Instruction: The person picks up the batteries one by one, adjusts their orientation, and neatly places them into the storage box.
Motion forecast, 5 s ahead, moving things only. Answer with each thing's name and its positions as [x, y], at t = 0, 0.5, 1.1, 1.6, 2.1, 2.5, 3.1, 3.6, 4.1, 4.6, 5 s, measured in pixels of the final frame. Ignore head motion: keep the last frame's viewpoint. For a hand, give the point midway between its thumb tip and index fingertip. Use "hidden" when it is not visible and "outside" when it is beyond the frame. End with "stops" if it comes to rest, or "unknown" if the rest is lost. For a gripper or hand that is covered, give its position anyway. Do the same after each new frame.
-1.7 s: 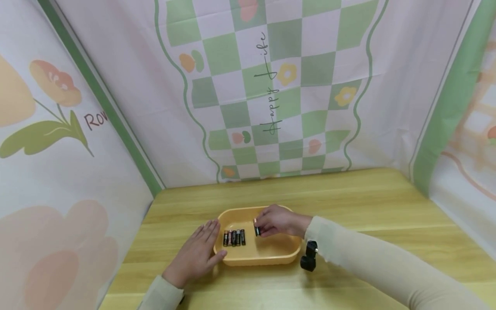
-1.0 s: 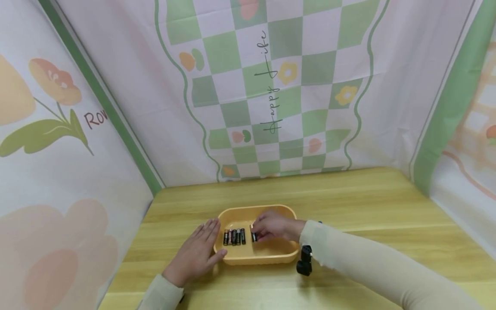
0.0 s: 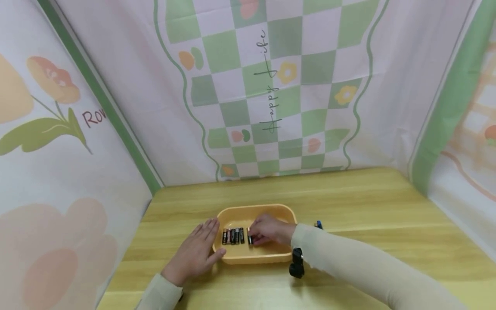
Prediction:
right hand: [258, 234] [254, 231] [256, 232] [256, 234] [256, 234] [257, 234] [259, 230] [271, 220] [285, 210] [301, 202] [310, 205]

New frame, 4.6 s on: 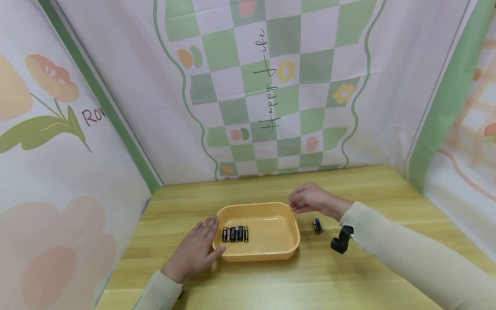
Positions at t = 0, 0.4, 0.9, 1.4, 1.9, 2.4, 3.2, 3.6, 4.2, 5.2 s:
right hand: [299, 200] [309, 202] [315, 203] [323, 208] [327, 213] [330, 217] [328, 221] [328, 223] [331, 224] [333, 221]

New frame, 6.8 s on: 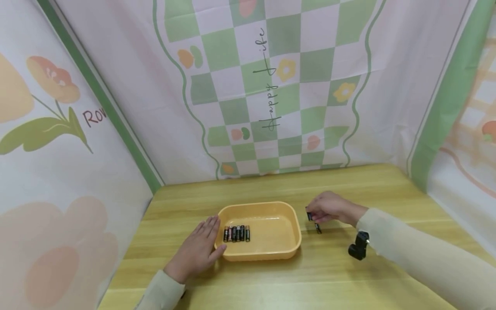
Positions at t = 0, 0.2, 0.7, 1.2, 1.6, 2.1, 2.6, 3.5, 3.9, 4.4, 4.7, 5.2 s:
black battery with blue end: [309, 214] [305, 214] [298, 213] [291, 215] [285, 214] [254, 234] stops
right hand: [316, 209] [313, 209] [305, 208] [299, 209] [294, 209] [287, 213] [275, 220] [263, 235] stops

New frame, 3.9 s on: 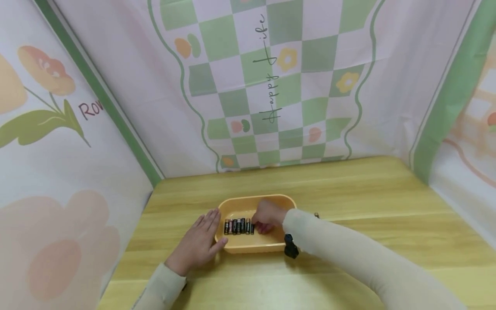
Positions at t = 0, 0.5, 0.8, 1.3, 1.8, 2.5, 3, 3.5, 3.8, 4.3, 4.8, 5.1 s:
right hand: [264, 224] [263, 223] [262, 223] [262, 225] [263, 224] [278, 212] [291, 207] [302, 202] [312, 202] [324, 205] [327, 213] [326, 216]

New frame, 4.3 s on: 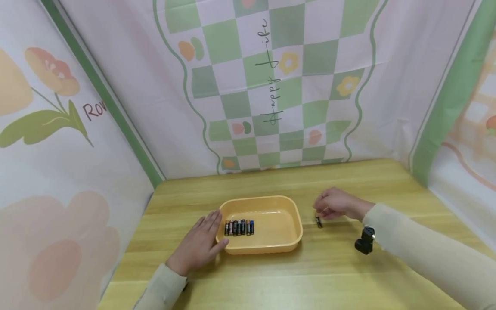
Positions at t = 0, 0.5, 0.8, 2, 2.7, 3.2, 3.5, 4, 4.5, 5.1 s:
black battery with gold end: [319, 220] [319, 220] [318, 221] [315, 221] [308, 203] [299, 199] [293, 199] [283, 201] [278, 205] [268, 209]
right hand: [324, 207] [327, 215] [326, 218] [323, 218] [316, 201] [307, 197] [301, 197] [292, 198] [286, 202] [277, 208]

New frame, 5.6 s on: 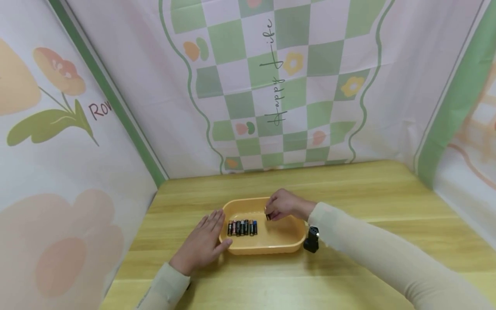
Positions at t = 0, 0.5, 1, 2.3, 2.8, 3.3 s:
black battery with gold end: [267, 214] [265, 215] [262, 219] [260, 227] stops
right hand: [276, 212] [273, 214] [270, 217] [269, 226] stops

